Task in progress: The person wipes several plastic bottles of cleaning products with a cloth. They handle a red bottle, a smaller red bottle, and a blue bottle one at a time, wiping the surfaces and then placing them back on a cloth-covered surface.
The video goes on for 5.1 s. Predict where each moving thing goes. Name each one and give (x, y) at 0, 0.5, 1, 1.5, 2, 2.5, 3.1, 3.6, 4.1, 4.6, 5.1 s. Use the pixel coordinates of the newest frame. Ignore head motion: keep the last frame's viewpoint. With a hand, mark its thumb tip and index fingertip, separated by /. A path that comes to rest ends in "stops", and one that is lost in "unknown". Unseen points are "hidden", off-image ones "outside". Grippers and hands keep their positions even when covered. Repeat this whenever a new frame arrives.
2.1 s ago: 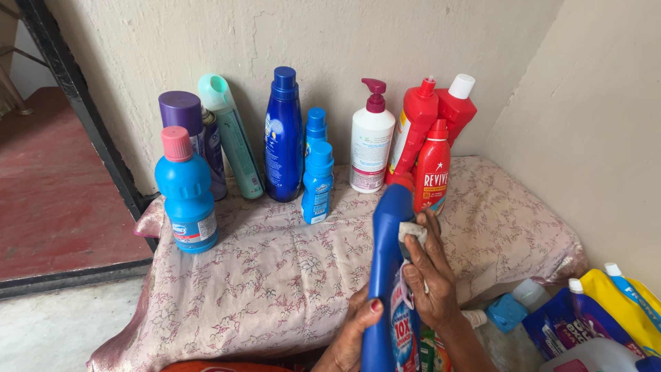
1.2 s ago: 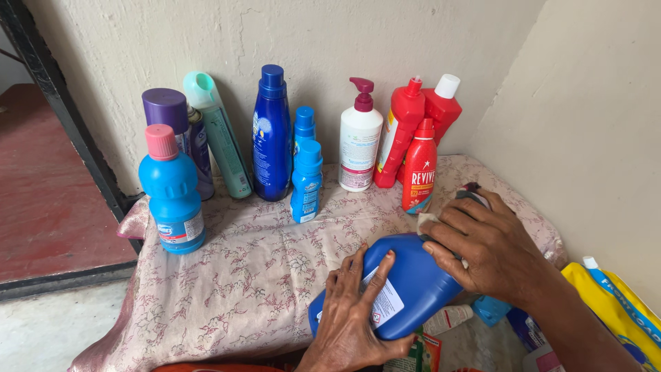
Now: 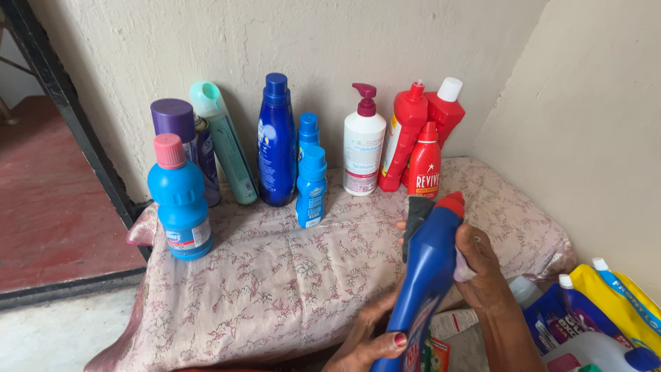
blue Harpic bottle with red cap: (421, 291) (401, 290) (397, 295) (372, 288) (358, 277) (374, 289) (380, 296) (406, 314) (414, 318) (403, 303) (411, 313)
grey and white wiping cloth: (421, 222) (434, 228) (428, 232) (399, 248) (399, 336) (407, 259) (411, 300) (441, 260) (446, 267) (422, 305) (432, 263)
left hand: (400, 341)/(410, 280) (386, 319)/(387, 279) (371, 290)/(368, 255) (344, 267)/(348, 249) (323, 258)/(325, 236) (343, 264)/(343, 242) (347, 270)/(343, 244) (383, 287)/(383, 260) (414, 326)/(378, 256) (423, 363)/(368, 261) (421, 365)/(381, 262)
right hand: (471, 231)/(427, 232) (439, 233)/(432, 211) (423, 220)/(415, 228) (389, 276)/(384, 246) outside/(385, 355) (413, 284)/(404, 253) (424, 331)/(412, 302) (461, 270)/(435, 249) (468, 285)/(444, 255) (449, 346)/(423, 304) (453, 282)/(431, 257)

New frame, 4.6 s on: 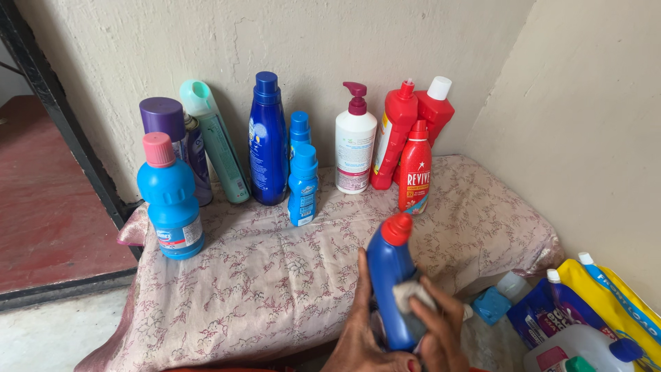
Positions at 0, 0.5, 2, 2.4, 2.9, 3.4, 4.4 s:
blue Harpic bottle with red cap: (395, 300) (402, 310) (354, 289) (365, 309) (358, 295) (364, 315) (357, 273)
grey and white wiping cloth: (413, 302) (423, 260) (352, 333) (393, 262) (357, 353) (397, 269) (410, 299)
left hand: (413, 357)/(360, 259) (411, 359)/(373, 260) (328, 298)/(367, 288) (346, 315)/(366, 281) (327, 300)/(366, 293) (326, 306)/(366, 297) (310, 325)/(355, 277)
right hand: (438, 341)/(414, 301) (443, 279)/(422, 255) (369, 358)/(356, 324) (395, 279)/(406, 245) outside/(349, 353) (395, 288)/(409, 251) (404, 325)/(409, 284)

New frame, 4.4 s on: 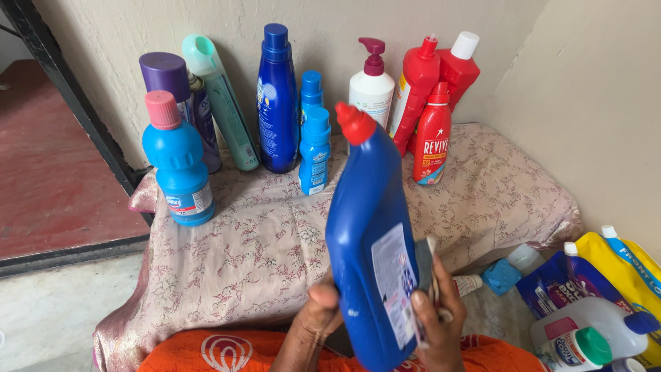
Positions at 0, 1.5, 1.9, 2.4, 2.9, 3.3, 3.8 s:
blue Harpic bottle with red cap: (372, 243) (339, 228) (320, 217) (366, 235) (349, 222) (393, 249) (376, 235)
grey and white wiping cloth: (426, 271) (392, 254) (365, 273) (398, 241) (375, 259) (416, 237) (387, 255)
left hand: (323, 294)/(368, 247) (353, 288)/(359, 254) (344, 281)/(349, 251) (379, 306)/(376, 260) (353, 296)/(367, 246) (377, 321)/(395, 263) (369, 296)/(386, 257)
right hand: (418, 296)/(424, 255) (405, 263)/(398, 239) (371, 308)/(359, 279) (403, 261)/(407, 229) (379, 293)/(372, 254) (419, 255)/(428, 222) (389, 292)/(384, 253)

